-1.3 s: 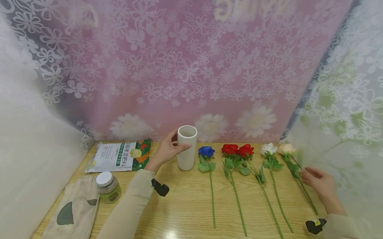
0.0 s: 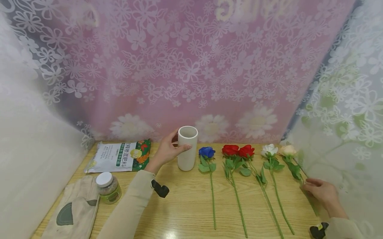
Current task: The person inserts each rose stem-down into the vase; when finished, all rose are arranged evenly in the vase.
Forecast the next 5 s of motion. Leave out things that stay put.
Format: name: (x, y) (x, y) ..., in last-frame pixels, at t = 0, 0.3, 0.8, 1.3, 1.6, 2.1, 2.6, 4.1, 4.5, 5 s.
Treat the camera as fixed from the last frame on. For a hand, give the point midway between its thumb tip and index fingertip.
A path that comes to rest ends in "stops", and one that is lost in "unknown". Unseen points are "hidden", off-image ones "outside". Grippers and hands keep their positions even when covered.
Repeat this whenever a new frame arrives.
peach rose: (294, 170) (295, 171) (295, 163) (286, 148) (274, 141) (261, 128) (250, 115) (208, 106) (200, 107) (194, 115)
right hand: (306, 182) (304, 183) (302, 173) (288, 158) (275, 149) (259, 138) (246, 124) (208, 114) (202, 118) (196, 124)

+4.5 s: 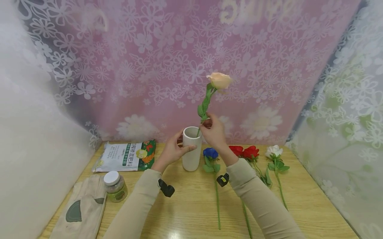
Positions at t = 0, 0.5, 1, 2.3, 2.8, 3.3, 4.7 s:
peach rose: (204, 108) (198, 116) (197, 126) stops
right hand: (207, 119) (201, 125) (204, 129) (256, 140) (272, 152) (284, 165) (283, 168)

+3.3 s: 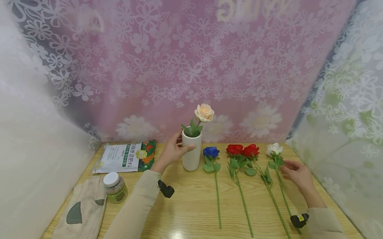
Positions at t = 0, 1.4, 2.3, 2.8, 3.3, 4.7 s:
white rose: (277, 168) (278, 165) (262, 140) (253, 127) (252, 116) (231, 107)
right hand: (285, 163) (283, 166) (265, 141) (256, 126) (253, 115) (230, 109)

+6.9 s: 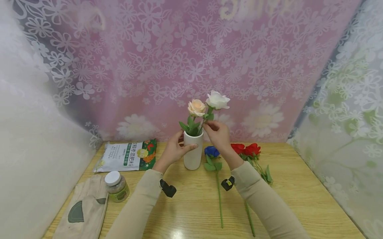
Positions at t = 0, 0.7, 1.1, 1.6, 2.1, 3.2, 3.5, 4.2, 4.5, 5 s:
large red rose: (263, 174) (263, 174) (263, 174) (263, 174) (263, 174) (267, 181) (267, 180) (269, 171) (265, 162) (256, 143)
right hand: (208, 123) (221, 127) (248, 132) (265, 150) (275, 172) (273, 183) (274, 183) (271, 176) (266, 165) (256, 147)

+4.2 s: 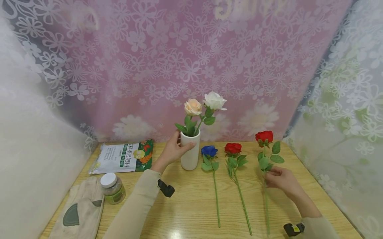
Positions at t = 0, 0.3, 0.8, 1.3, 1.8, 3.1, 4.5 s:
large red rose: (264, 170) (261, 161) (252, 142) (248, 124) (248, 111) (234, 102) (210, 110)
right hand: (267, 175) (262, 164) (252, 146) (247, 126) (243, 112) (228, 108) (207, 121)

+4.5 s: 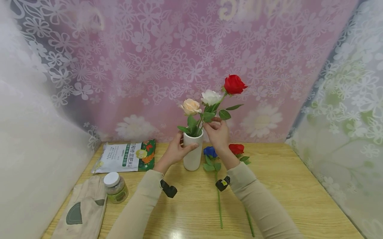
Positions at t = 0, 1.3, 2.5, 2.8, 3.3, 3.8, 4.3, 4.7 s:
large red rose: (214, 111) (205, 114) (211, 118) stops
red rose: (240, 158) (240, 158) (240, 158) (240, 158) (240, 158) (240, 158) (240, 158) (238, 178)
right hand: (211, 122) (202, 128) (215, 130) (234, 137) (248, 154) (248, 169) (243, 175) (242, 177)

